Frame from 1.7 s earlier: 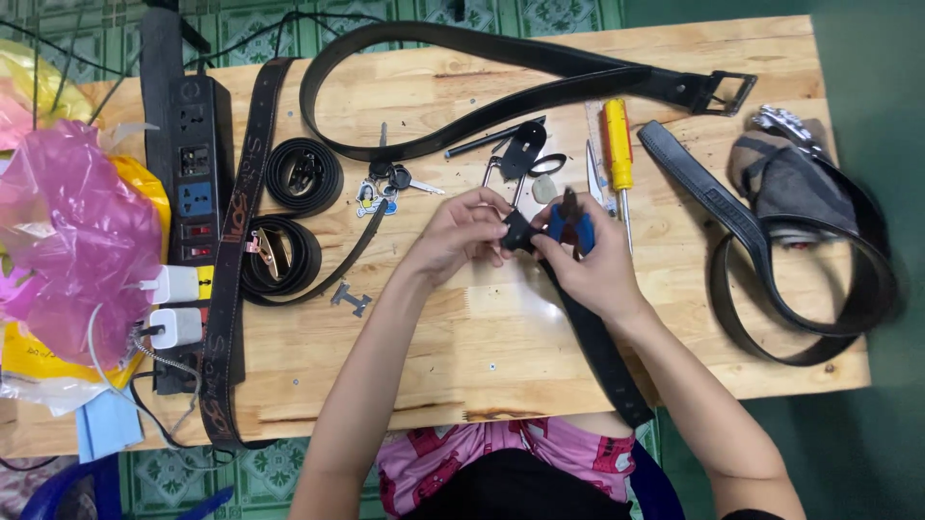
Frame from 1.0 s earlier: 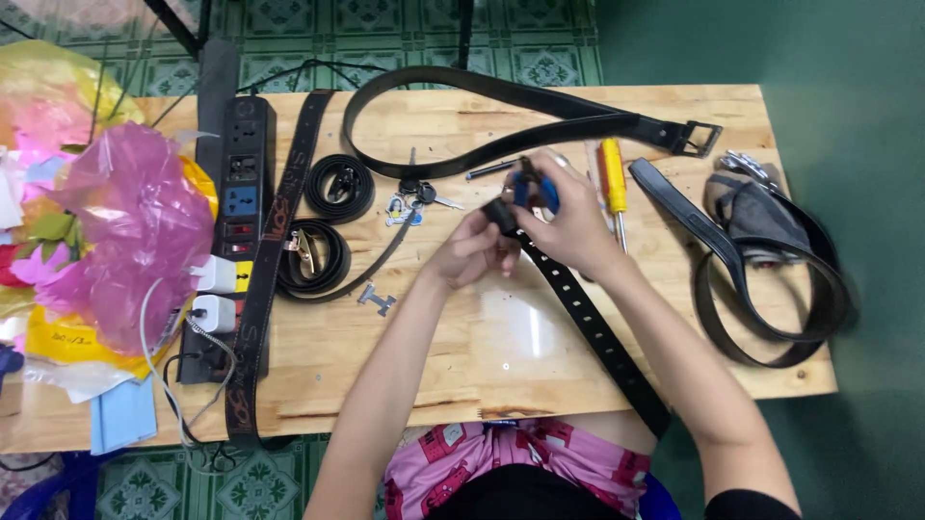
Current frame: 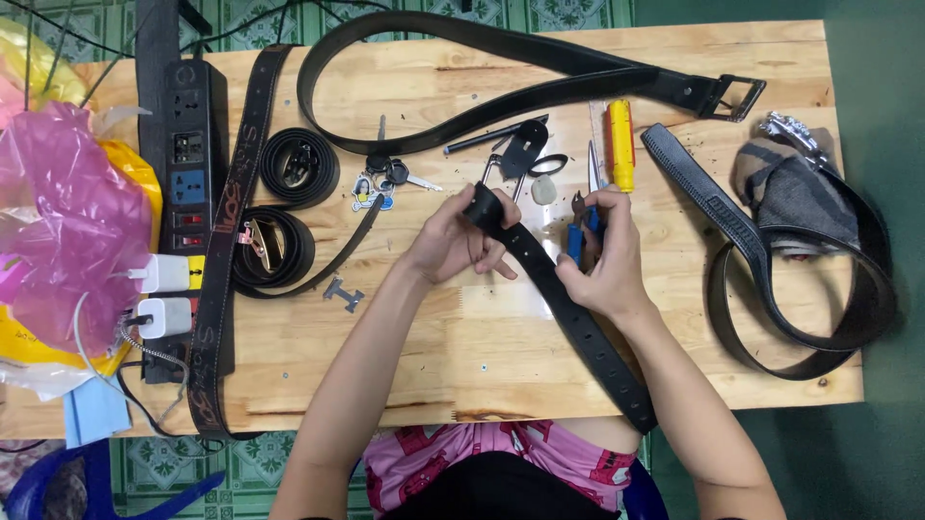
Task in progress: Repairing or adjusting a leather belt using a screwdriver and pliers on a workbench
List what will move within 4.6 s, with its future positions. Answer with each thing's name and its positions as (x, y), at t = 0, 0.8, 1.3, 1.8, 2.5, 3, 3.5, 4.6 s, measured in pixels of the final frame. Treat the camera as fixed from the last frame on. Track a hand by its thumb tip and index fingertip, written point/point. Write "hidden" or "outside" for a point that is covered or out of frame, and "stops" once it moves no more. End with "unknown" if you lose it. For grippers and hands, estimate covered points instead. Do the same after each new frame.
black leather strap with punched holes: (565, 308) (577, 320) stops
blue-handled cutting pliers: (582, 228) (565, 254) (575, 254) stops
left hand: (468, 183)/(514, 215) (511, 245)/(519, 235) (524, 247)/(532, 234) (531, 250)/(537, 239) (524, 241)/(532, 238) (523, 241)/(531, 234) (527, 247)/(533, 241) (526, 239)/(534, 226)
right hand: (563, 252)/(586, 202) (550, 261)/(551, 222) (559, 260)/(559, 224) (562, 263)/(564, 237) (555, 265)/(555, 242) (558, 263)/(560, 228) (558, 267)/(561, 245) (555, 261)/(557, 233)

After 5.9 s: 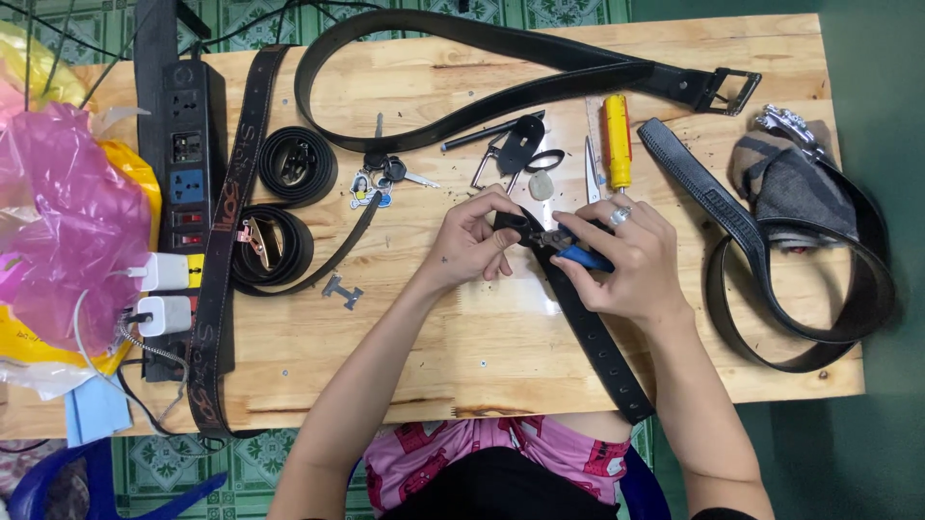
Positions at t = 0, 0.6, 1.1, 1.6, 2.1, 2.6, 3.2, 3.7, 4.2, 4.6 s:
blue-handled cutting pliers: (571, 250) (569, 247) (576, 242) (568, 244) (571, 246) (600, 220) (571, 241) (568, 242) (570, 245) (593, 230)
right hand: (550, 254)/(556, 223) (546, 247)/(543, 220) (554, 238)/(563, 198) (546, 242)/(555, 204) (548, 245)/(551, 213) (595, 223)/(583, 200) (545, 242)/(555, 199) (547, 243)/(554, 202) (550, 242)/(555, 207) (568, 226)/(582, 189)

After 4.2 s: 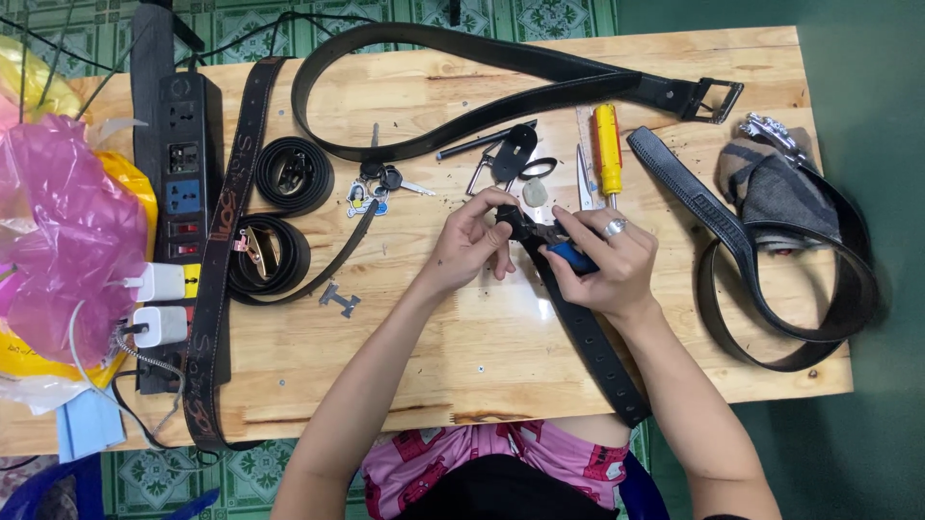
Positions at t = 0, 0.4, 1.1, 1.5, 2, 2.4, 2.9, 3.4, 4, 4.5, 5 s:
blue-handled cutting pliers: (565, 248) (587, 234) (567, 246) (567, 248) (573, 240) (566, 243) (560, 246) (569, 241) stops
right hand: (546, 246)/(550, 212) (563, 230)/(575, 195) (550, 247)/(550, 213) (545, 250)/(542, 223) (545, 242)/(555, 202) (544, 246)/(549, 208) (539, 251)/(533, 227) (544, 244)/(553, 204) (541, 249)/(546, 209) (549, 248)/(552, 216) (544, 247)/(555, 206)

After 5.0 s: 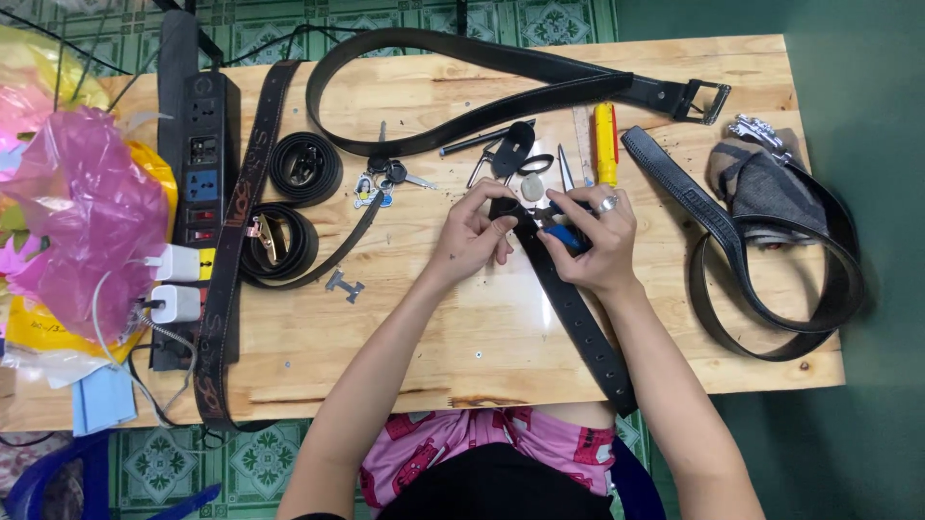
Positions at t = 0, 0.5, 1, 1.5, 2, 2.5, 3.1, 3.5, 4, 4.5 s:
black leather strap with punched holes: (565, 302) (567, 299) (563, 291) (567, 294) (567, 292) (553, 286) (545, 288) stops
blue-handled cutting pliers: (559, 230) (560, 229) (557, 222) (559, 225) (566, 221) (553, 217) (551, 213) (558, 213) (551, 218) (551, 217)
left hand: (513, 213)/(518, 199) (513, 213)/(518, 200) (506, 205)/(516, 191) (511, 207)/(520, 193) (507, 205)/(520, 189) (521, 219)/(503, 183) (503, 197)/(490, 202) (503, 202)/(490, 188) (510, 204)/(501, 187) (510, 201)/(499, 182)
right hand: (537, 230)/(547, 192) (540, 232)/(544, 198) (533, 224)/(546, 187) (538, 224)/(547, 188) (549, 222)/(555, 189) (538, 217)/(547, 184) (533, 210)/(543, 187) (539, 213)/(550, 178) (528, 220)/(534, 190) (532, 218)/(536, 188)

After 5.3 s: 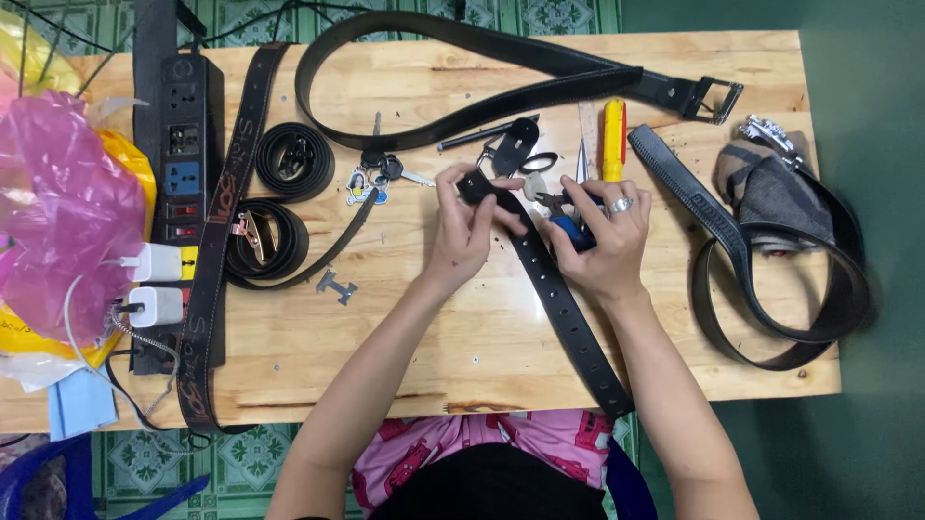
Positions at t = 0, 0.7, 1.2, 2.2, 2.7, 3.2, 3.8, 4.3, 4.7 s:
black leather strap with punched holes: (552, 292) (546, 290) (519, 306) (524, 308) stops
blue-handled cutting pliers: (567, 220) (561, 225) (563, 229) (537, 251) stops
left hand: (487, 199)/(477, 171) (492, 193)/(482, 150) (498, 201)/(502, 182) (520, 214)/(520, 197) (525, 215)/(525, 197) (522, 214)/(522, 194) (526, 219)/(528, 199) (531, 223)/(533, 205) (524, 218)/(525, 198)
right hand: (544, 217)/(562, 180) (536, 226)/(554, 182) (546, 231)/(547, 194) (552, 234)/(513, 258) (550, 236)/(523, 262) (551, 250)/(522, 279) (555, 235)/(513, 262) (553, 240)/(526, 275) (551, 249)/(508, 268)

